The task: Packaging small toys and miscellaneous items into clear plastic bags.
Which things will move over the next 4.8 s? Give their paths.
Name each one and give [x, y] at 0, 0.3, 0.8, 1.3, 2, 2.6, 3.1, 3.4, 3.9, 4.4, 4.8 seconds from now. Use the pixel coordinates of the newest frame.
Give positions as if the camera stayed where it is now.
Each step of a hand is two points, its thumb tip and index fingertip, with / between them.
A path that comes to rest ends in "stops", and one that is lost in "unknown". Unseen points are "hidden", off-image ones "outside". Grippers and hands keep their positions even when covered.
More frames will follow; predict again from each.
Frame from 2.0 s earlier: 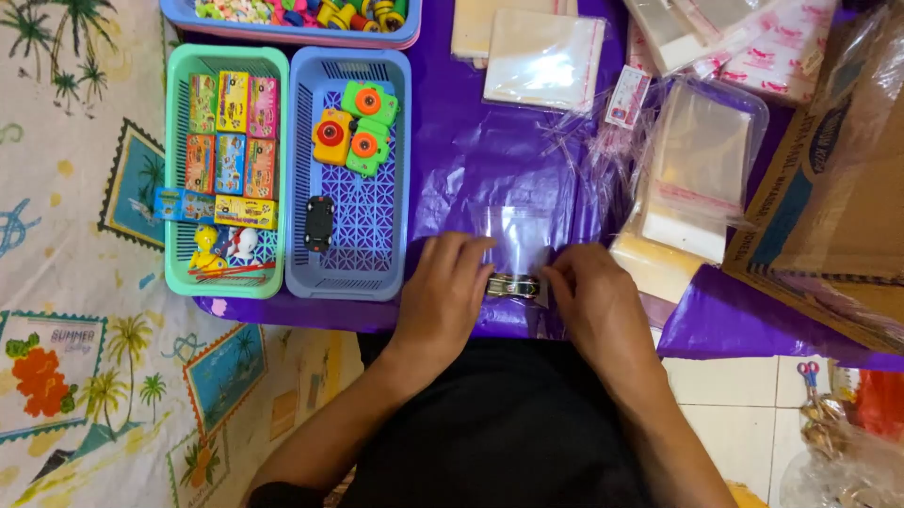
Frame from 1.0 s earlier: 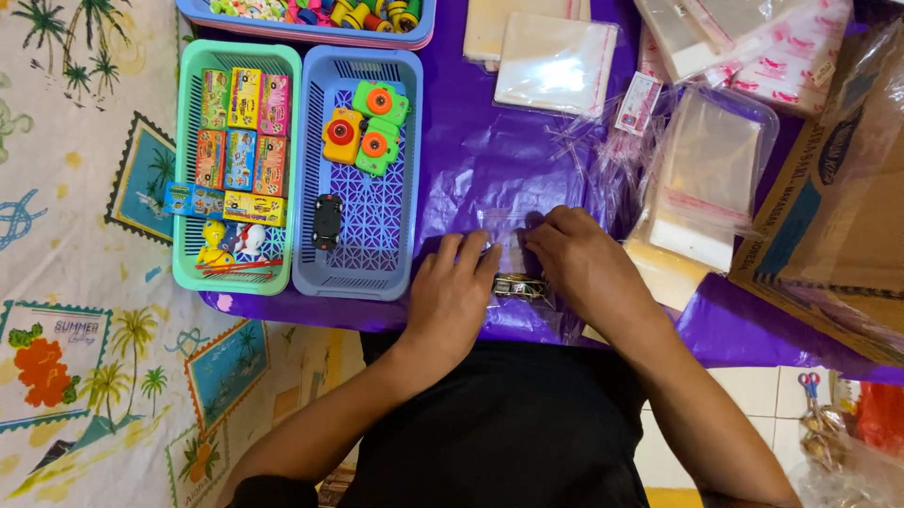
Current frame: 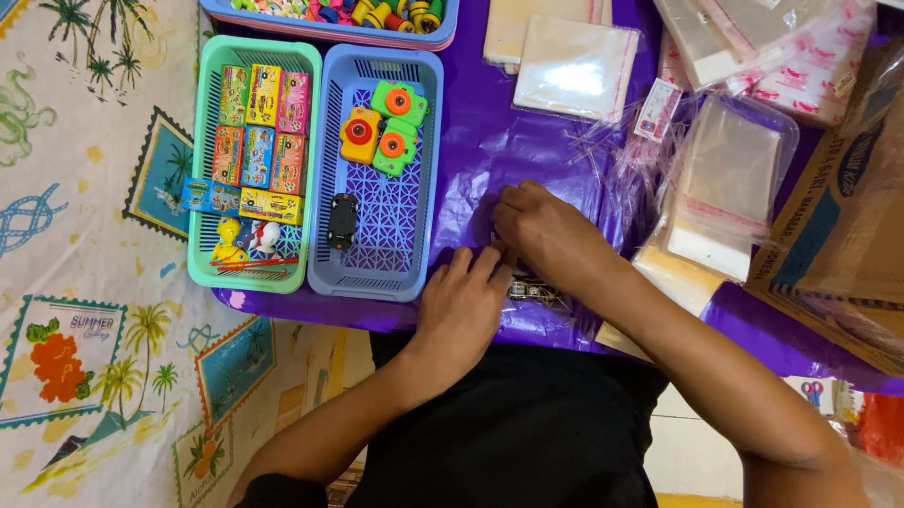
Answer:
small black toy car with red and white markings: [534, 291] [535, 289] [535, 289] [535, 288] [536, 285] [536, 286] [527, 278] [527, 278] [528, 275] stops
clear self-seal plastic bag: [531, 278] [531, 274] [535, 261] [533, 267] [534, 258] [537, 257] [530, 248] [524, 245] stops
thin peel-off adhesive liner strip: hidden hidden [520, 212] [503, 237] [632, 144] [669, 110] hidden hidden hidden hidden hidden
left hand: [513, 277]/[507, 275] [512, 275]/[511, 269] [510, 275]/[515, 256] [510, 278]/[511, 261] [506, 282]/[510, 250] [512, 276]/[512, 249] [498, 248]/[507, 234] [491, 231]/[496, 203] [489, 218]/[494, 179] [505, 215]/[502, 180] [497, 212]/[498, 182]
right hand: [498, 232]/[505, 237] [499, 227]/[508, 222] [528, 213]/[529, 201] [499, 225]/[505, 220] [655, 136]/[654, 135] [703, 118]/[687, 97] [565, 222]/[560, 196] [540, 238]/[542, 192] [553, 221]/[554, 188] stops

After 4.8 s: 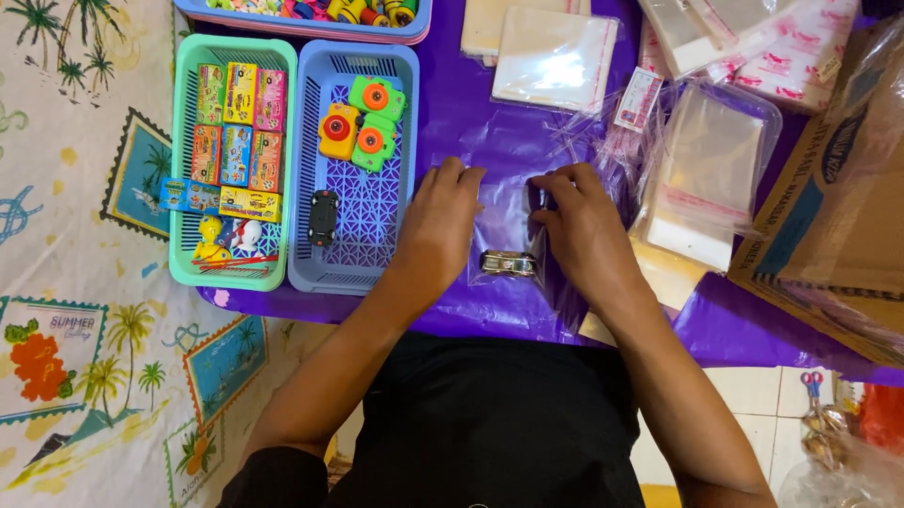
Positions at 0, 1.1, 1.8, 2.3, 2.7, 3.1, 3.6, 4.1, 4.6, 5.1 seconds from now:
left hand: [479, 206]/[479, 175] [465, 220]/[477, 192] [468, 213]/[472, 219] [475, 218]/[473, 221] [476, 223]/[469, 227] [470, 237]/[466, 238] [461, 238]/[466, 230] [461, 239]/[466, 233] [465, 245]/[470, 221] [468, 247]/[470, 220]
right hand: [535, 214]/[535, 181] [537, 206]/[538, 199] [542, 214]/[535, 213] [539, 224]/[534, 219] [539, 232]/[533, 223] [538, 236]/[535, 227] [550, 246]/[536, 229] [539, 249]/[505, 228] [548, 246]/[539, 234] [520, 232]/[523, 223]

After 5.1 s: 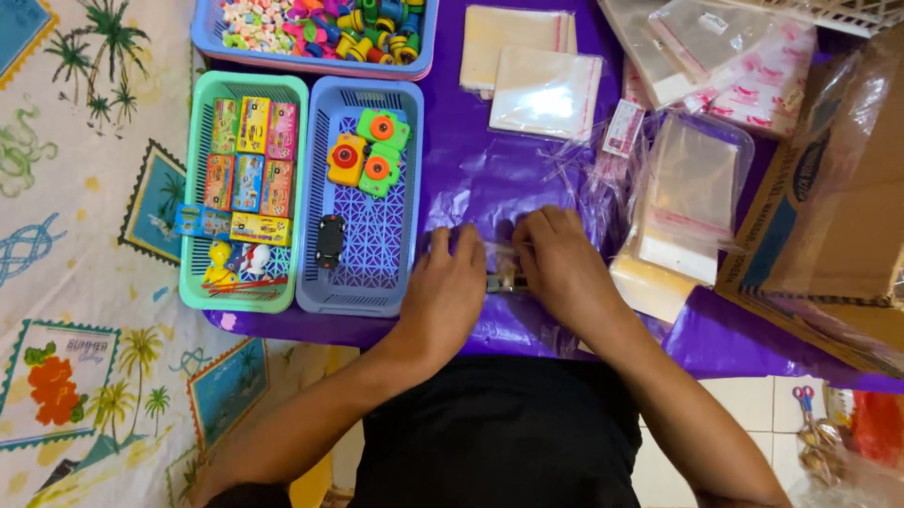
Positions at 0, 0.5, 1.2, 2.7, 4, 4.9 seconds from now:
small black toy car with red and white markings: [506, 282] [552, 308] [589, 290] [604, 276] [602, 263] [596, 271]
clear self-seal plastic bag: [503, 268] [559, 295] [597, 276] [609, 258] [610, 254] [596, 268]
left hand: [471, 268]/[472, 242] [541, 282]/[546, 280] [584, 253]/[594, 253] [583, 267]/[577, 212] [581, 275]/[581, 232] [586, 280]/[598, 245]
right hand: [519, 252]/[522, 244] [583, 286]/[589, 278] [637, 283]/[629, 284] [641, 275]/[645, 257] [594, 290]/[631, 271] [624, 278]/[621, 268]

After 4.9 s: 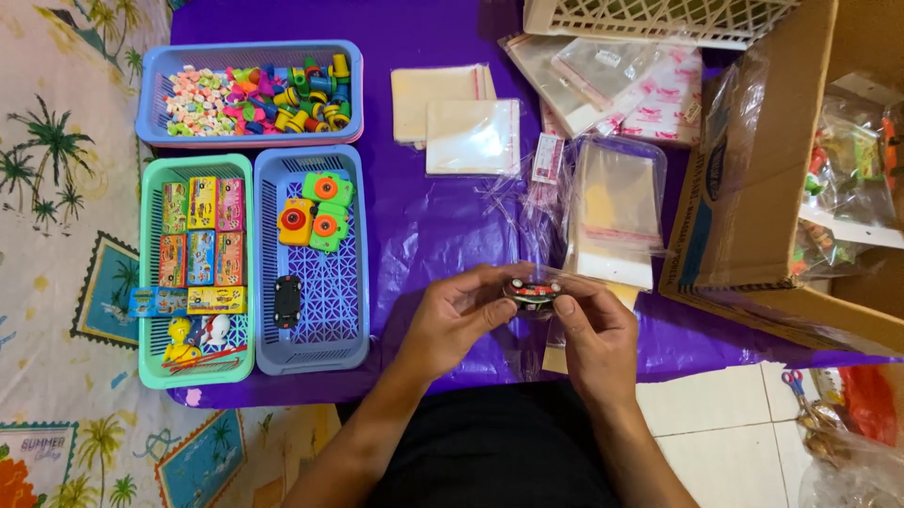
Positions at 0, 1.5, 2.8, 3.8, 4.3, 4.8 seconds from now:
small black toy car with red and white markings: [533, 292] [535, 278] [535, 309] [836, 225] [828, 215] [817, 203]
clear self-seal plastic bag: [533, 289] [535, 272] [537, 324] [830, 221] [827, 213] [823, 203]
left hand: [521, 302]/[529, 269] [521, 274]/[523, 245] [542, 301]/[541, 250] [548, 277]/[555, 244] [527, 281]/[525, 248] [525, 273]/[531, 246]
right hand: [561, 295]/[559, 286] [551, 300]/[550, 269] [561, 296]/[560, 274] [830, 225]/[857, 221] [662, 337]/[661, 312] [629, 300]/[620, 288]

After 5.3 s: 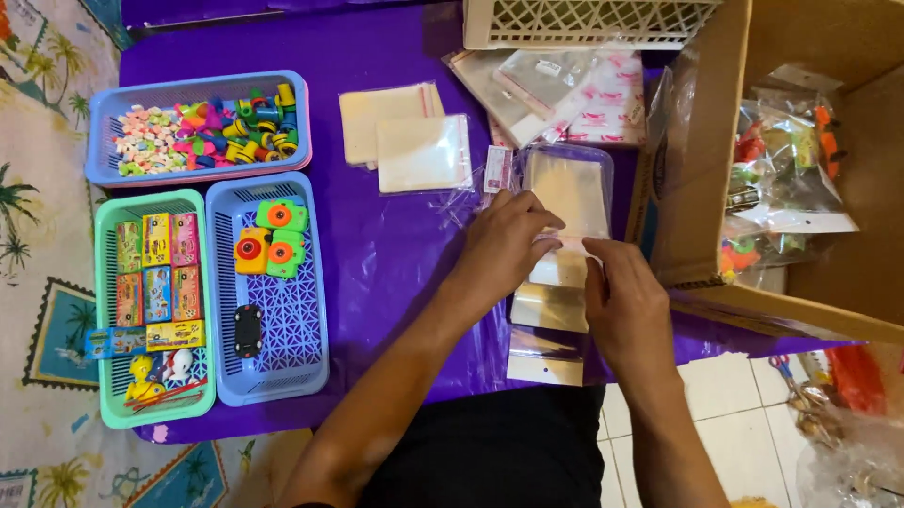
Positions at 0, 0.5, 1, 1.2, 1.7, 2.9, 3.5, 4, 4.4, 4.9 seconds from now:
clear self-seal plastic bag: [568, 200] [565, 200] [564, 204] [561, 206] [560, 210] [436, 286] [427, 285] [416, 266] [403, 277] [393, 272]
left hand: [553, 243]/[557, 229] [551, 233]/[551, 227] [549, 213]/[552, 211] [552, 213]/[557, 210] [546, 214]/[553, 210] [435, 295]/[417, 246] [423, 296]/[413, 253] [413, 283]/[345, 217] [400, 257]/[374, 204] [399, 262]/[348, 200]
right hand: [593, 261]/[583, 242] [575, 266]/[573, 248] [577, 241]/[575, 234] [554, 241]/[556, 228] [562, 245]/[568, 242] [463, 294]/[463, 285] [468, 303]/[448, 293] [471, 292]/[449, 267] [426, 333]/[409, 314] [422, 328]/[406, 312]

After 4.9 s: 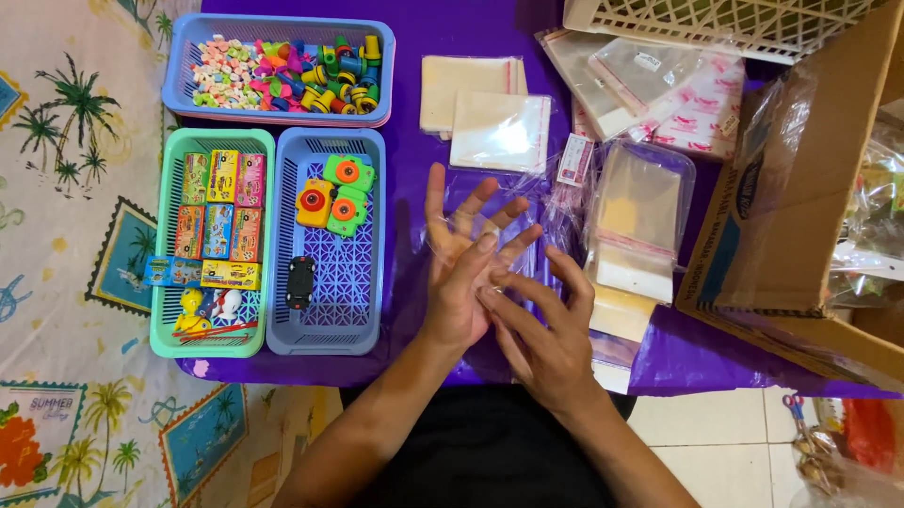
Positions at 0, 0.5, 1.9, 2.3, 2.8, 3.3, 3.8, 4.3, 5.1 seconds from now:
clear self-seal plastic bag: [483, 248] [484, 245] [486, 263] [482, 262] [488, 263] [481, 261] [479, 264] [473, 265] hidden
green toy camera with orange lens: [347, 212] [347, 212] [347, 212] [347, 212] [347, 212] [347, 212] [347, 212] [348, 213] [464, 268]
left hand: [492, 239]/[437, 167] [488, 243]/[439, 166] [486, 248]/[476, 181] [461, 239]/[427, 184] [452, 249]/[450, 216] [465, 261]/[462, 220] [379, 240]/[381, 206] [362, 231]/[341, 195] [500, 303]/[471, 234]
right hand: [494, 309]/[483, 291] [486, 310]/[478, 274] [485, 319]/[474, 277] [499, 315]/[488, 276] [487, 325]/[484, 280] [491, 314]/[485, 290] [485, 319]/[489, 315] [481, 323]/[487, 317] [480, 311]/[502, 262]

